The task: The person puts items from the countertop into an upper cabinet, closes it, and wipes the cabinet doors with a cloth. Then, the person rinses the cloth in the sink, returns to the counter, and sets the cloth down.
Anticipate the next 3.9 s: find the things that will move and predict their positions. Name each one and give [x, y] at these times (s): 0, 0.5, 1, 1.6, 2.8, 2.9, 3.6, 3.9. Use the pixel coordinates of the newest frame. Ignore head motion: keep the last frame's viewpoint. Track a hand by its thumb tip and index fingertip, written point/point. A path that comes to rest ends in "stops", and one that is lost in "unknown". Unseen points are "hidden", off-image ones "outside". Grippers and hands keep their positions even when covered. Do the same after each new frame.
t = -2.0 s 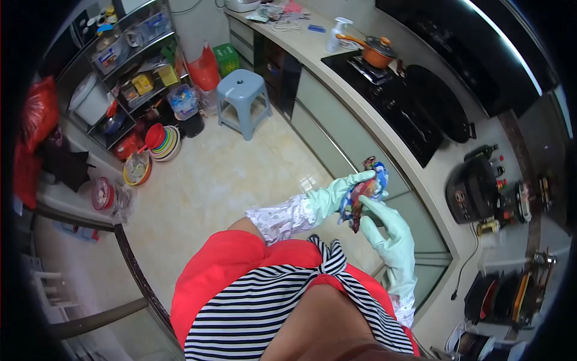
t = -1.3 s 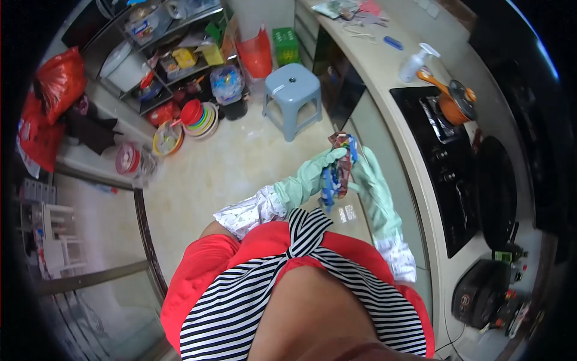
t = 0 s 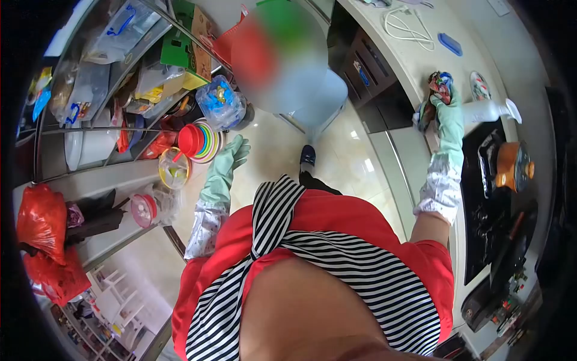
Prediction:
multicolored patterned cloth: [435, 95] [432, 86] [433, 87] [425, 75] hidden hidden hidden hidden
left hand: [238, 137]/[247, 141] [246, 89]/[253, 90] outside/[343, 9] outside unknown
right hand: [433, 94]/[443, 81] [432, 85]/[438, 82] [428, 92]/[442, 83] [420, 83]/[435, 72] outside unknown

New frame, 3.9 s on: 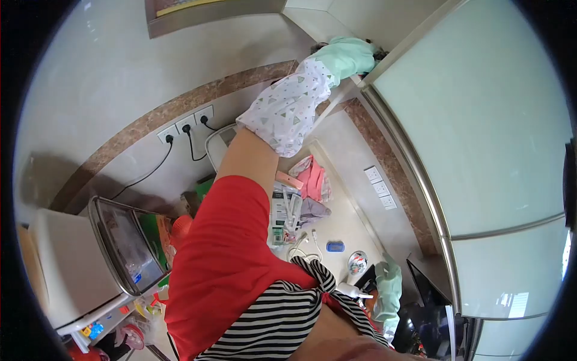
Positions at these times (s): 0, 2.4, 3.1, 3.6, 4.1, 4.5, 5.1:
multicolored patterned cloth: [374, 56] hidden [316, 274] [330, 262] [336, 263] [316, 278] [320, 278]
left hand: [367, 61]/[374, 57] [289, 114]/[288, 103] [325, 277]/[328, 272] [313, 224]/[318, 216] [267, 196]/[273, 192] [264, 213]/[265, 217] [253, 230]/[252, 232]
right hand: [379, 265]/[386, 254] [349, 282]/[350, 274] [327, 269]/[319, 264] [346, 255]/[337, 251] [352, 258]/[342, 256] [339, 269]/[332, 275] [327, 270]/[328, 267]

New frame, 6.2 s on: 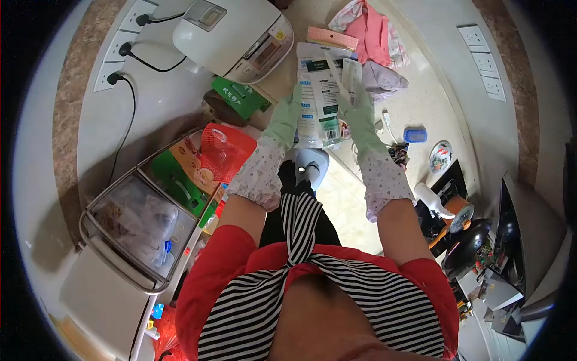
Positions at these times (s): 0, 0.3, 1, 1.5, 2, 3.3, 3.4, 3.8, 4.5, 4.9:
stack of plastic packages: [325, 93] [323, 89] [330, 90] [316, 107] [84, 312] hidden hidden hidden hidden hidden
left hand: [299, 93]/[298, 102] [309, 91]/[307, 97] [340, 99]/[342, 94] [330, 138]/[336, 121] [257, 155]/[281, 79] unknown
right hand: [338, 99]/[356, 86] [330, 98]/[355, 84] [343, 96]/[360, 86] [341, 127]/[366, 98] [278, 129]/outside unknown

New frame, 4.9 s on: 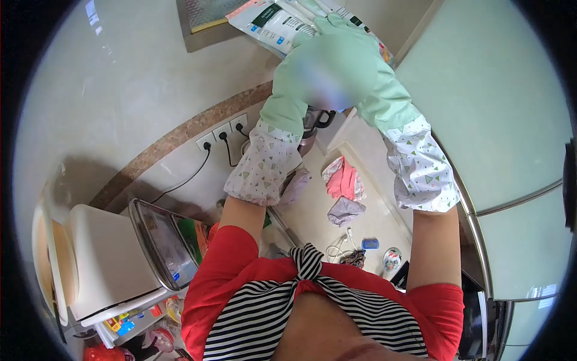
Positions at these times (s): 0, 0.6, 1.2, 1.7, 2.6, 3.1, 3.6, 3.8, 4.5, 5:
stack of plastic packages: [298, 34] [313, 21] [325, 26] [324, 28] [329, 24] [330, 28] [335, 22] [338, 23] [339, 24] [357, 27]
left hand: [302, 44]/[307, 37] [324, 16]/[331, 18] [334, 15]/[334, 15] [292, 25]/[285, 20] [338, 38]/[330, 35] [337, 35]/[341, 36] [365, 36]/[370, 36] [317, 27]/[317, 30] [343, 34]/[322, 17] [356, 31]/[355, 18]
right hand: [320, 36]/[321, 18] [327, 20]/[334, 15] [320, 21]/[339, 28] [314, 22]/[336, 24] [331, 20]/[351, 24] [344, 33]/[350, 26] [367, 34]/[372, 22] [367, 38]/[376, 27] [351, 32]/[363, 21] [342, 62]/[329, 48]

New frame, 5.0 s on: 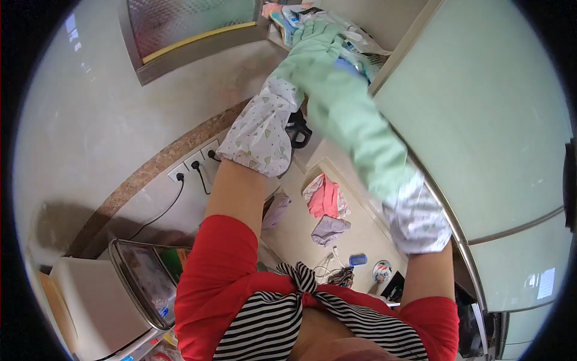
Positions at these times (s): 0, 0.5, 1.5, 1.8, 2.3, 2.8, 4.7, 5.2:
stack of plastic packages: [335, 38] [335, 44] [322, 36] [328, 41] [335, 42] [337, 45] hidden hidden
left hand: [335, 43]/[333, 27] [323, 31]/[325, 17] [373, 51]/[380, 49] [368, 38]/[375, 38] [356, 30]/[356, 28] [325, 14]/[322, 5] [302, 61]/[287, 51] [263, 201]/[250, 198]
right hand: [318, 90]/[300, 72] [380, 181]/[367, 166] [431, 232]/[422, 221] [423, 233]/[414, 221] [436, 230]/[427, 216] [446, 229]/[436, 215] [409, 272]/[403, 263] [382, 293]/[376, 284]

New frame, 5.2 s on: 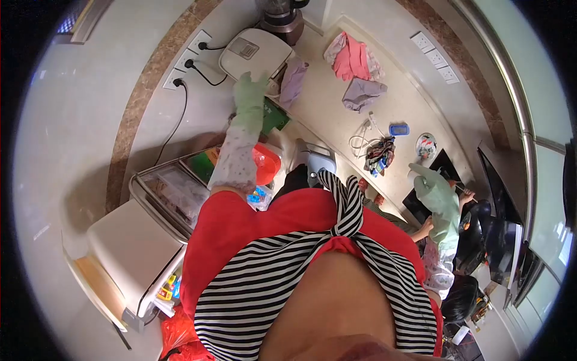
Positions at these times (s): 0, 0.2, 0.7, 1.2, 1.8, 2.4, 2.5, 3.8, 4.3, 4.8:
lilac fabric sleeve cover: [292, 80] [292, 80] [301, 76] [316, 101] [315, 106] [319, 109] [323, 99] [340, 114] [344, 111] [237, 81]
lilac fabric sleeve cover: [363, 94] [363, 94] [363, 94] [360, 94] [346, 71] [343, 73] [344, 86] [361, 114] [356, 93] outside
pink rubber gloves with patterned cuffs: [352, 59] [352, 59] [352, 59] [352, 59] [352, 59] [345, 50] [345, 63] [307, 95] [288, 112] [253, 147]
left hand: [265, 72]/[251, 72] [298, 76]/[275, 58] [302, 72]/[299, 64] [311, 96]/[309, 89] [313, 104]/[315, 97] [315, 109]/[317, 101] [319, 96]/[319, 86] [340, 105]/[338, 87] [319, 77]/[314, 52] [189, 28]/outside
right hand: [421, 179]/[415, 166] [415, 181]/[409, 170] [379, 164]/[377, 159] [370, 97]/[380, 86] [362, 67]/[368, 54] [356, 72]/[356, 67] [357, 91]/[352, 85] [355, 104]/[353, 94] [344, 92]/[336, 72] [394, 65]/[418, 11]

